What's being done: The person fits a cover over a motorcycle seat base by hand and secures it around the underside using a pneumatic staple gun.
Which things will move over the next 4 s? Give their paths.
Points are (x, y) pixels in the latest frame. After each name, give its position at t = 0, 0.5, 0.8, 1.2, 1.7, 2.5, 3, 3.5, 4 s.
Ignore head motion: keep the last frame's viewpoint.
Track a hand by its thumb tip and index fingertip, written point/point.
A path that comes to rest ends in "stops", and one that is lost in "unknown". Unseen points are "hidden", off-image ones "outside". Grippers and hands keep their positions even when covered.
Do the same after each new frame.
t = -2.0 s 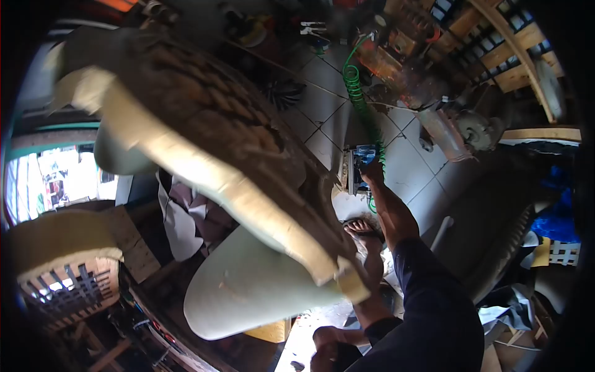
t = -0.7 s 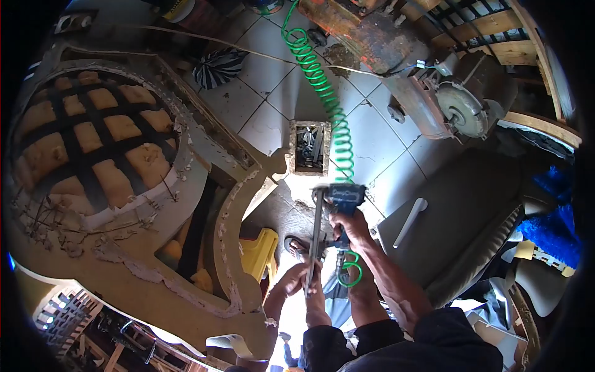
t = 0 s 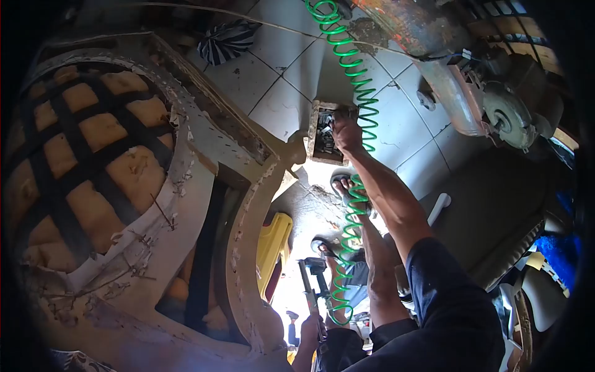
blue pneumatic staple gun with green coiled hose: (313, 284) (331, 236) (313, 233) (326, 241) (321, 242) (326, 242) (326, 245) (327, 249) (321, 247)
strip of metal staples: hidden (330, 219) (333, 218) (332, 234) hidden hidden hidden hidden hidden
left hand: (315, 309)/(321, 319) (339, 271)/(331, 278) (320, 270)/(314, 276) (331, 281)/(322, 287) (328, 279)/(320, 286) (331, 279)/(324, 287) (332, 281)/(326, 286) (332, 281)/(327, 288) (327, 280)/(321, 286)
right hand: (335, 121)/(334, 111) (332, 226)/(334, 220) (341, 228)/(341, 219) (337, 243)/(341, 242) (331, 202)/(334, 199) (328, 117)/(334, 120) (327, 159)/(327, 153) (326, 130)/(326, 122) (328, 138)/(333, 134)

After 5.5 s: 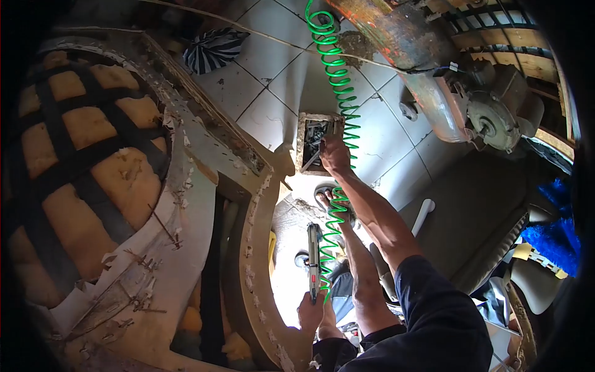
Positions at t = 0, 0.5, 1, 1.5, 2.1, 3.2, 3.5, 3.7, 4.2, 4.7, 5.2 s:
blue pneumatic staple gun with green coiled hose: (314, 259) (309, 258) (311, 255) (314, 256) (320, 249) (325, 255) (318, 251) (300, 322) (248, 356) (235, 365) (237, 369)
left hand: (321, 292)/(317, 300) (317, 290)/(313, 299) (319, 287)/(315, 297) (323, 287)/(317, 295) (330, 282)/(323, 289) (335, 301)/(324, 304) (325, 328)/(313, 325) (306, 349)/(298, 342) (226, 353)/(236, 350) (190, 358)/(205, 358) (203, 369)/(217, 367)
right hand: (321, 141)/(322, 140) (314, 139)/(314, 137) (319, 136)/(318, 129) (315, 137)/(319, 131) (317, 144)/(318, 141) (334, 266)/(340, 263) (332, 289)/(330, 281) (323, 277)/(318, 264) outside/(127, 1) (193, 13)/(209, 10) (250, 207)/(267, 192)

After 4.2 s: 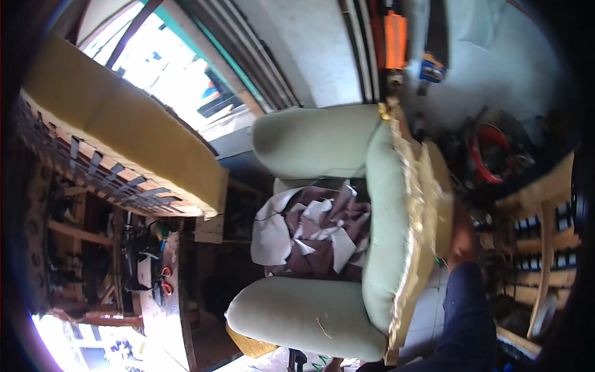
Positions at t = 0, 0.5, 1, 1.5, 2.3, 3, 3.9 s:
blue pneumatic staple gun with green coiled hose: (297, 360) (293, 359) (295, 361) outside outside (231, 326) outside
left hand: (291, 349)/(284, 353) (263, 335)/(260, 342) (263, 347)/(264, 353) outside outside outside outside
right hand: (422, 174)/(420, 177) (422, 204)/(425, 206) (388, 295)/(393, 294) (343, 359)/(351, 354) outside (221, 340)/(227, 345) outside

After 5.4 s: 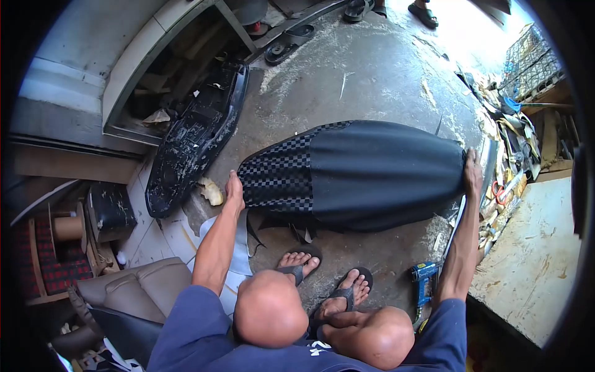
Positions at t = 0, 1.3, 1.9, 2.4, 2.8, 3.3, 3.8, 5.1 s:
black seat cover with checkered panels: (353, 177) (323, 194) (320, 191) (322, 189) (353, 204) (361, 202) (350, 201) (380, 204)
left hand: (230, 170)/(242, 175) (229, 178)/(215, 170) (402, 219)/(413, 185) (408, 223)/(420, 193) (432, 179)/(418, 177) (430, 187)/(422, 194) (422, 187)/(417, 179) (446, 164)/(443, 165)
right hand: (469, 150)/(472, 153) (431, 184)/(423, 187) (432, 184)/(422, 191) (428, 188)/(413, 192) (432, 204)/(419, 204) (422, 224)/(413, 220) (422, 222)/(414, 220) (454, 204)/(450, 208)

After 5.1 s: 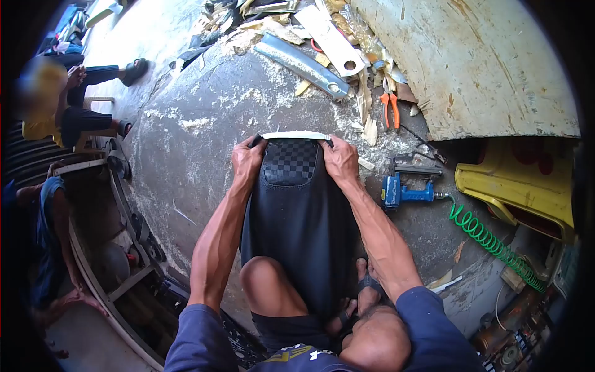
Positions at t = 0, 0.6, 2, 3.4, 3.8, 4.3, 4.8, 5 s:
blue pneumatic staple gun with green coiled hose: (407, 187) (407, 187) (407, 187) (407, 187) (398, 190) (396, 160) (443, 234) (434, 250)
black seat cover with checkered panels: (299, 219) (297, 219) (292, 231) outside (338, 333) (321, 337) (328, 337) (326, 333)
left hand: (265, 140)/(267, 140) (273, 139)/(276, 143) (296, 130)/(280, 140) outside/(435, 371) (394, 340)/(386, 328) (395, 351)/(386, 340) (389, 356)/(382, 348) (388, 357)/(379, 345)
right hand: (316, 139)/(324, 140) (312, 137)/(315, 147) (325, 204)/(331, 194) (270, 321)/(234, 342) (417, 222)/(404, 203) (402, 201)/(399, 171) (451, 327)/(450, 320) (446, 340)/(439, 337)

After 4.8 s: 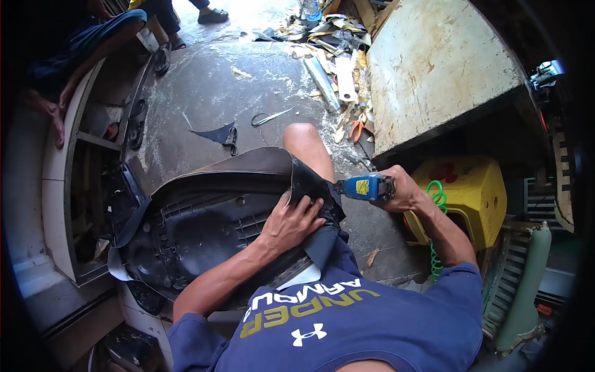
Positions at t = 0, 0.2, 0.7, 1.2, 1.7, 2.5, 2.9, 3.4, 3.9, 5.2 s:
blue pneumatic staple gun with green coiled hose: (366, 188) (358, 196) (356, 194) (364, 194) (369, 200) (358, 227) (357, 225) (362, 214) (364, 205) (366, 216)
left hand: (323, 222)/(322, 200) (322, 222)/(319, 201) (323, 234)/(331, 218) (327, 231)/(330, 226) (328, 230)/(336, 222) (316, 235)/(323, 225) (316, 236)/(322, 226) (315, 238)/(323, 228) (315, 237)/(322, 227) (145, 227)/(144, 217)
right hand: (371, 194)/(370, 185) (369, 204)/(364, 193) (363, 201)/(358, 190) (369, 202)/(363, 192) (372, 208)/(370, 198) (362, 228)/(360, 217) (362, 229)/(360, 218) (368, 220)/(359, 208) (368, 213)/(362, 202) (363, 226)/(370, 212)

